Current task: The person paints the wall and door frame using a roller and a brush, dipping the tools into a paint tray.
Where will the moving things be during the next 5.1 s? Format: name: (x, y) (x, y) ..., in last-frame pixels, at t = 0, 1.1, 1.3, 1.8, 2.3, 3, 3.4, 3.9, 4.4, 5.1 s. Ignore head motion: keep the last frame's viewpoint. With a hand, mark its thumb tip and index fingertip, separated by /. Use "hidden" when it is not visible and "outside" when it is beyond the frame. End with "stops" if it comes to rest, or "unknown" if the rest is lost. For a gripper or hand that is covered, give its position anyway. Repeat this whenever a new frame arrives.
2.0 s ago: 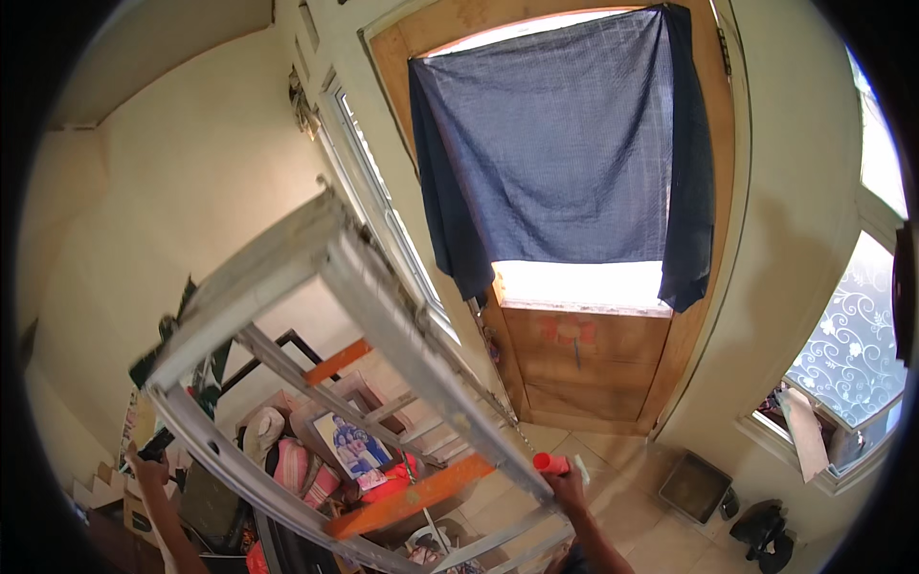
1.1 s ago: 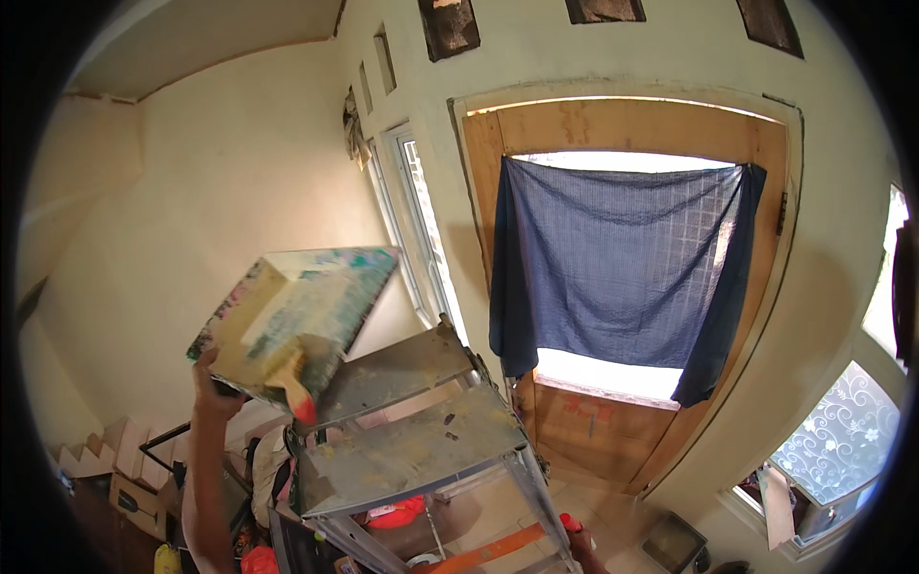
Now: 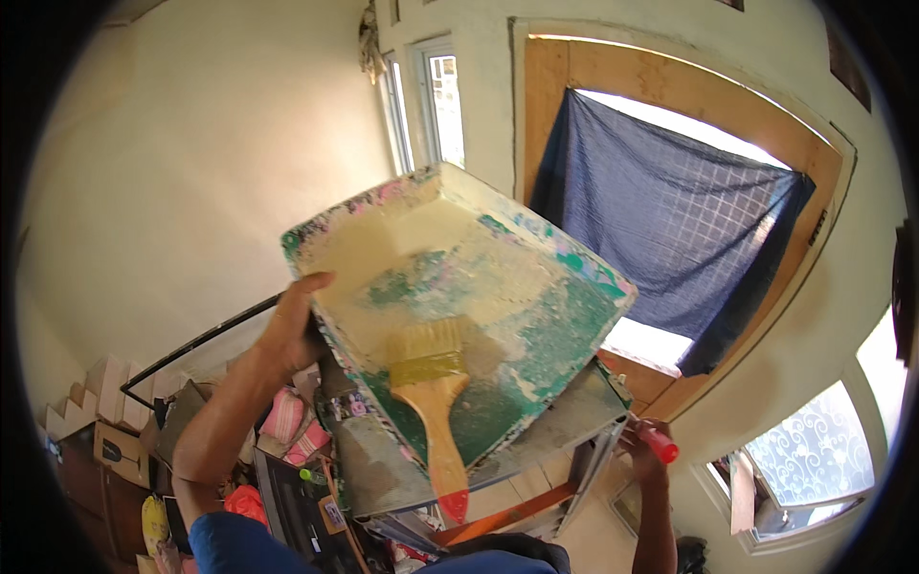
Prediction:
green paint-stained tray: (459, 309) (449, 318) (439, 324) (449, 312) (451, 299) (465, 294) (426, 235) (350, 204) (337, 173) (359, 174)
long paint roller with red handle: (649, 435) (621, 448) (613, 441) (609, 440) (609, 444) (639, 416) (629, 374) (606, 335) (597, 338) (558, 398)
wooden paintbrush with red tip: (435, 409) (411, 436) (414, 438) (432, 420) (438, 394) (444, 407) (410, 361) (339, 307) (312, 267) (271, 274)
left hand: (334, 273)/(357, 275) (327, 305)/(340, 308) (328, 310)/(339, 322) (341, 316)/(355, 324) (340, 337)/(354, 319) (340, 305)/(369, 301) (293, 248)/(330, 244) (232, 235)/(254, 226) (224, 180)/(252, 177) (231, 141)/(253, 157)
right hand: (656, 425)/(641, 427) (639, 442)/(615, 438) (613, 446)/(597, 444) (608, 442)/(602, 449) (596, 444)/(598, 445) (631, 426)/(619, 418) (617, 383)/(591, 370) (588, 355)/(566, 350) (580, 341)/(561, 339) (513, 431)/(502, 409)

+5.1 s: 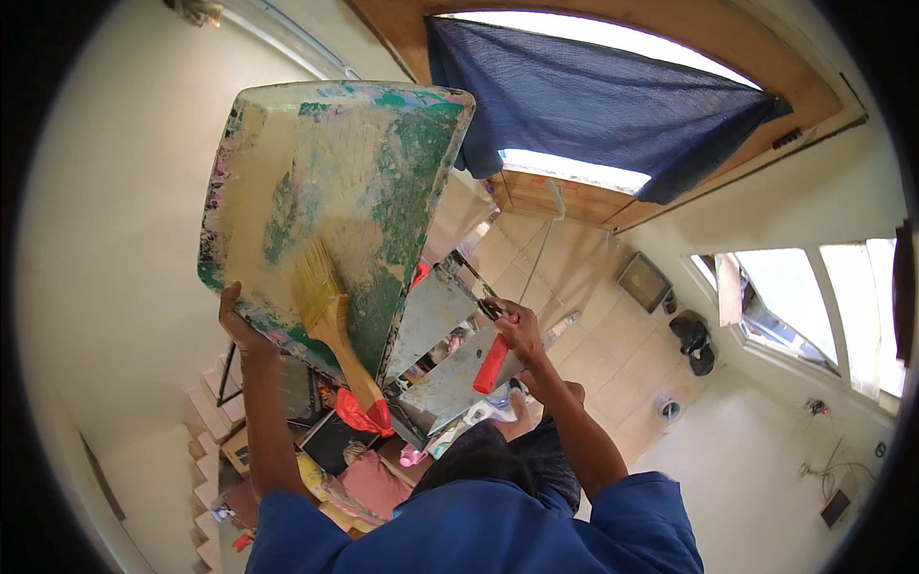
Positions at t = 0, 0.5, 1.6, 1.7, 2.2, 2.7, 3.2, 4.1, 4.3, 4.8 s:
green paint-stained tray: (327, 215) (331, 229) (379, 163) (381, 162) (378, 163) (373, 164) (377, 163) stops
long paint roller with red handle: (524, 291) (534, 284) (564, 286) (574, 286) (661, 309) (598, 220) (510, 162) (518, 175) (535, 179) (541, 194)
wooden paintbrush with red tip: (335, 327) (327, 359) (404, 246) (409, 240) (410, 235) (406, 236) (411, 240) stops
left hand: (237, 284)/(249, 263) (207, 296)/(219, 268) (308, 205)/(324, 187) (312, 205)/(328, 187) (327, 208)/(339, 193) (329, 211)/(340, 200) (336, 222)/(348, 212) stops
right hand: (500, 325)/(492, 303) (505, 310)/(496, 297) (569, 309)/(557, 296) (576, 314)/(563, 299) (627, 434)/(639, 424) (652, 397)/(669, 384) (626, 244)/(643, 222) (657, 264)/(670, 243) (679, 289)/(694, 270) (657, 307)/(679, 291)

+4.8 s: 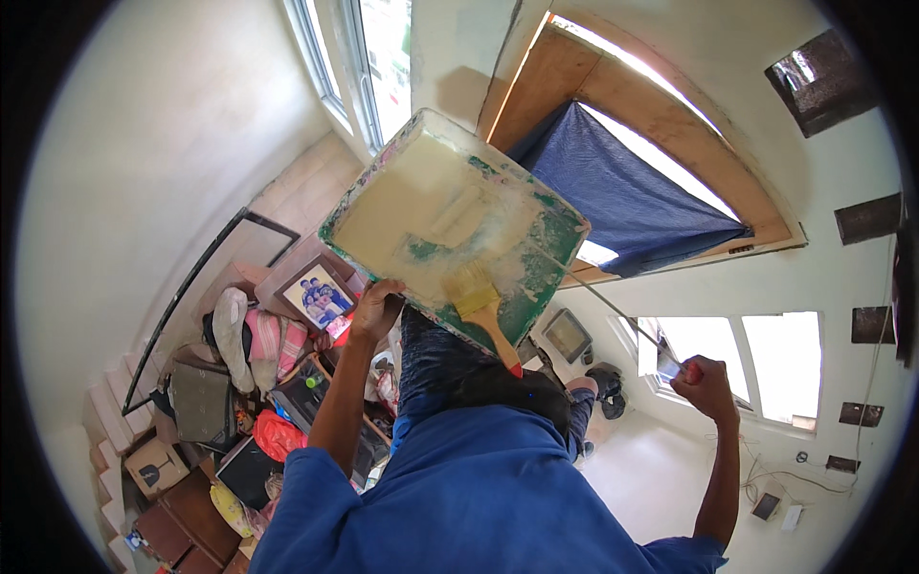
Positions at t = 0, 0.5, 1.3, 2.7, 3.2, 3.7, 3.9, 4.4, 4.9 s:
green paint-stained tray: (454, 230) (462, 226) (465, 225) (421, 226) stops
long paint roller with red handle: (596, 294) (599, 317) (601, 295) (663, 142) (640, 194) (686, 148) (654, 185) (745, 110) (705, 147)
wooden paintbrush with red tip: (484, 316) (483, 312) (479, 312) (435, 306) stops
left hand: (397, 286)/(400, 277) (399, 285)/(402, 276) (395, 278)/(405, 266) (357, 290)/(366, 265) (362, 294)/(370, 265) (356, 292)/(365, 265) (358, 292)/(365, 266) (358, 290)/(362, 270) (355, 292)/(357, 280)
right hand: (676, 382)/(687, 372) (669, 397)/(682, 395) (604, 407)/(612, 410) (618, 228)/(614, 234) (590, 290)/(592, 295) (629, 242)/(622, 248) (601, 274)/(599, 281) (687, 200)/(674, 213) (649, 240)/(646, 244)

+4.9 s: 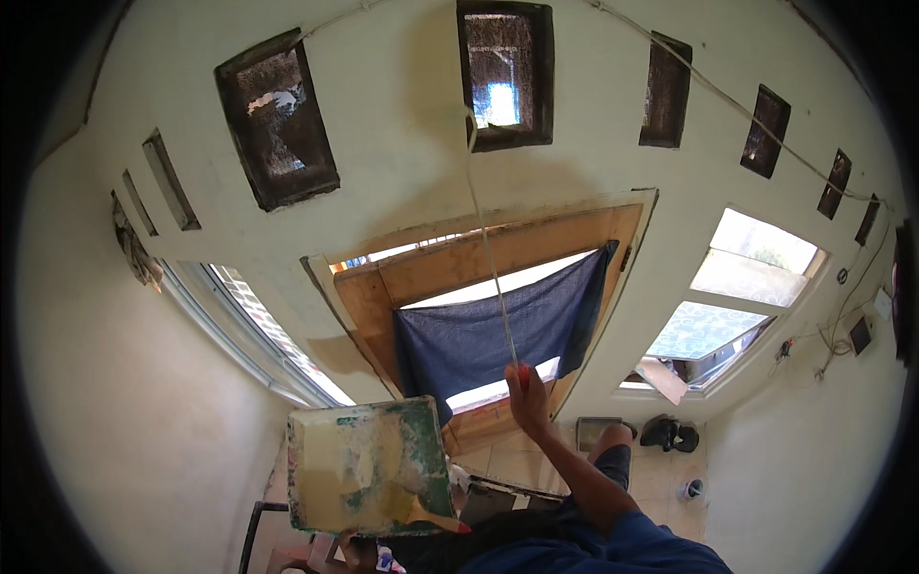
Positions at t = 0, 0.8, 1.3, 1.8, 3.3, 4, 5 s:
long paint roller with red handle: (491, 258) (459, 288) (454, 306) (471, 331) (490, 330) (479, 256) (487, 208)
right hand: (507, 367)/(515, 366) (474, 375)/(482, 373) (473, 407)/(482, 402) (497, 434)/(508, 426) (508, 425)/(516, 420) (497, 360)/(504, 356) (508, 326)/(514, 331)

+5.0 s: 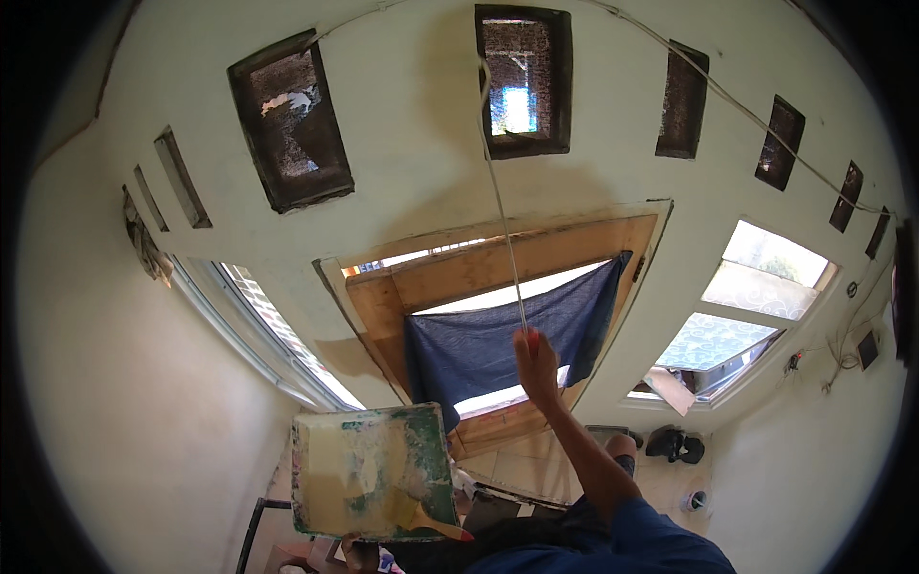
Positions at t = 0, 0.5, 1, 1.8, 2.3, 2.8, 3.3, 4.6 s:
long paint roller with red handle: (503, 215) (466, 293) (429, 239) (418, 265) (420, 254) (460, 294) (451, 213) (471, 334)
right hand: (521, 335)/(526, 340) (495, 411)/(504, 403) (450, 359)/(461, 353) (436, 378)/(450, 376) (444, 369)/(457, 369) (478, 408)/(487, 406) (463, 334)/(476, 343) (486, 437)/(495, 434)

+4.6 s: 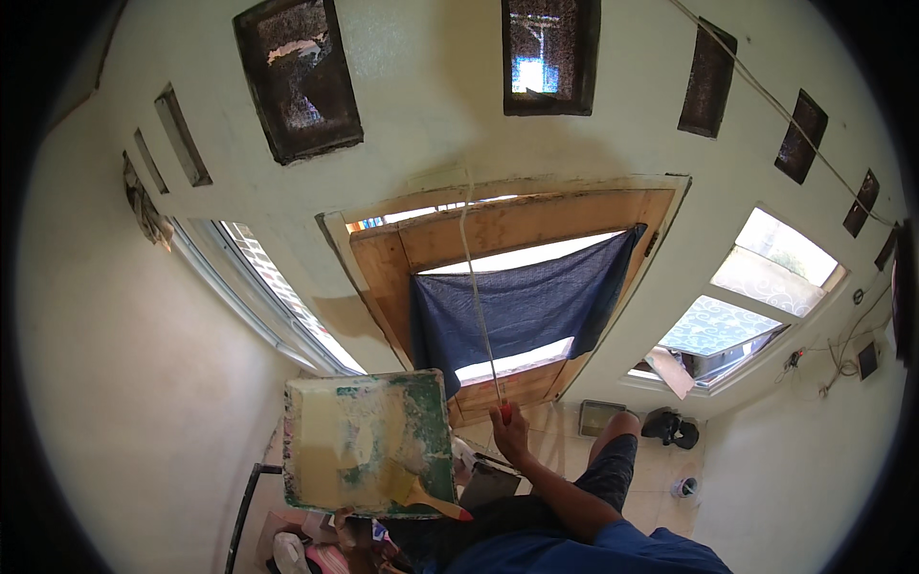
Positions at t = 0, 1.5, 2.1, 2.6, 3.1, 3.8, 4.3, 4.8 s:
long paint roller with red handle: (477, 298) (449, 309) (431, 280) (427, 285) (486, 317) (487, 295) (490, 286) (476, 327)
right hand: (488, 407)/(497, 404) (462, 413)/(473, 409) (451, 391)/(462, 388) (451, 393)/(463, 388) (505, 420)/(514, 416) (497, 394)/(506, 391) (504, 392)/(513, 388) (534, 447)/(547, 442)

